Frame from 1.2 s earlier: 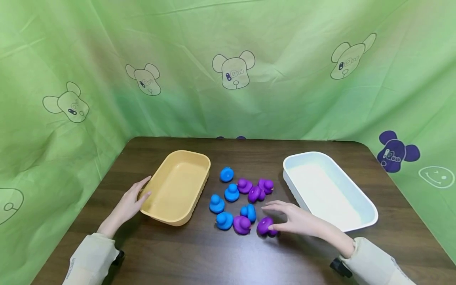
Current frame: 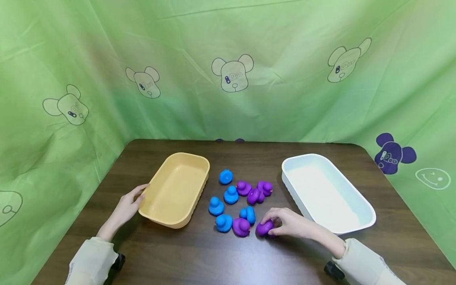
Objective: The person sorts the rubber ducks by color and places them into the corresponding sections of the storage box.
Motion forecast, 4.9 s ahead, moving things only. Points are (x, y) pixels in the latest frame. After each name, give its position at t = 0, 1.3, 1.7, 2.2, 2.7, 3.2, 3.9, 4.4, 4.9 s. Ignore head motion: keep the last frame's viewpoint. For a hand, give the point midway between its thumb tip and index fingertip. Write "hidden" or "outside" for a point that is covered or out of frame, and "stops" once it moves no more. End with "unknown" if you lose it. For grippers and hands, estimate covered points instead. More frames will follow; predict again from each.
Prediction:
purple rubber duck: (265, 228) (246, 194) (236, 187) (221, 182) (211, 172) (204, 168) (201, 165) (173, 199) (173, 199)
right hand: (276, 230) (257, 194) (247, 187) (233, 182) (222, 171) (214, 167) (211, 163) (214, 163) (223, 168)

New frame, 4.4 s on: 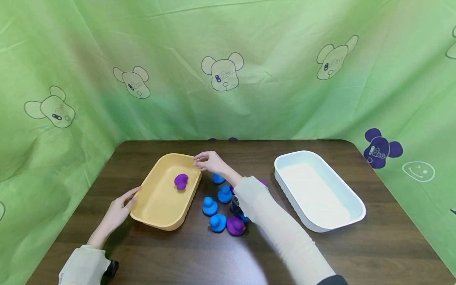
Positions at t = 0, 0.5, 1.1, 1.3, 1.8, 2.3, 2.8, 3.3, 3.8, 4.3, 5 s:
right hand: (206, 162) (216, 167) (230, 171) (236, 174) (250, 179) (260, 179) (267, 177) (269, 180) stops

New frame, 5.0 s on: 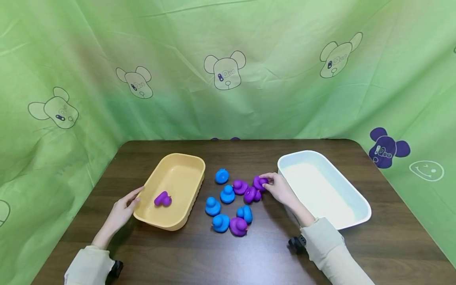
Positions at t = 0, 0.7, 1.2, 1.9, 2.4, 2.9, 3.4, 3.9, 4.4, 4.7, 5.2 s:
purple rubber duck: (260, 184) (252, 176) (241, 173) (226, 170) (210, 171) (197, 175) (188, 180) (182, 185) (180, 189) (181, 193) (184, 196)
right hand: (274, 180) (266, 173) (255, 171) (240, 169) (223, 169) (210, 172) (200, 177) (194, 182) (191, 186) (191, 186) (195, 184)

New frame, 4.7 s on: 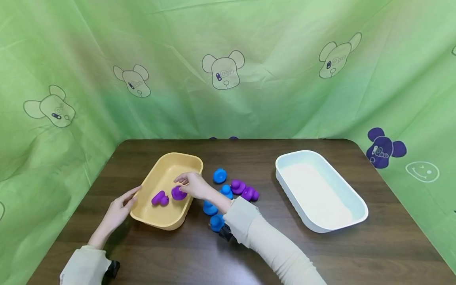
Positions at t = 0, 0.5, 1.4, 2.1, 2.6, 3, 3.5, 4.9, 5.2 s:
right hand: (189, 186) (193, 184) (216, 179) (232, 176) (240, 177) (243, 178) stops

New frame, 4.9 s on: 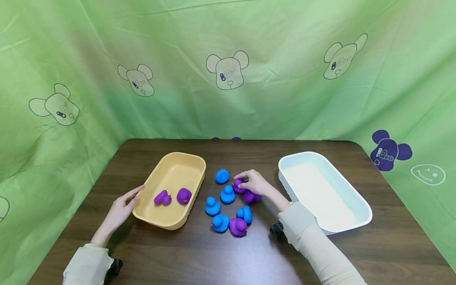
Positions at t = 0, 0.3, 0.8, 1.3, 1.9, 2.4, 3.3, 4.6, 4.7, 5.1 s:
purple rubber duck: (239, 186) (239, 184) (235, 178) (229, 175) (213, 172) (198, 171) (189, 172) (177, 166) stops
right hand: (248, 182) (248, 179) (244, 174) (237, 171) (222, 168) (207, 168) (198, 169) (202, 171) (204, 172) (213, 176)

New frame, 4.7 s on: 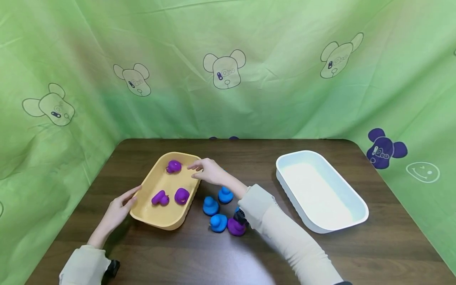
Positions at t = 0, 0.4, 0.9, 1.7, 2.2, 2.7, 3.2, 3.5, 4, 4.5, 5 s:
right hand: (201, 172) (211, 176) (221, 178) (240, 183) (250, 186) (257, 190) (259, 191) (260, 192) (260, 192) (260, 193) (261, 189)

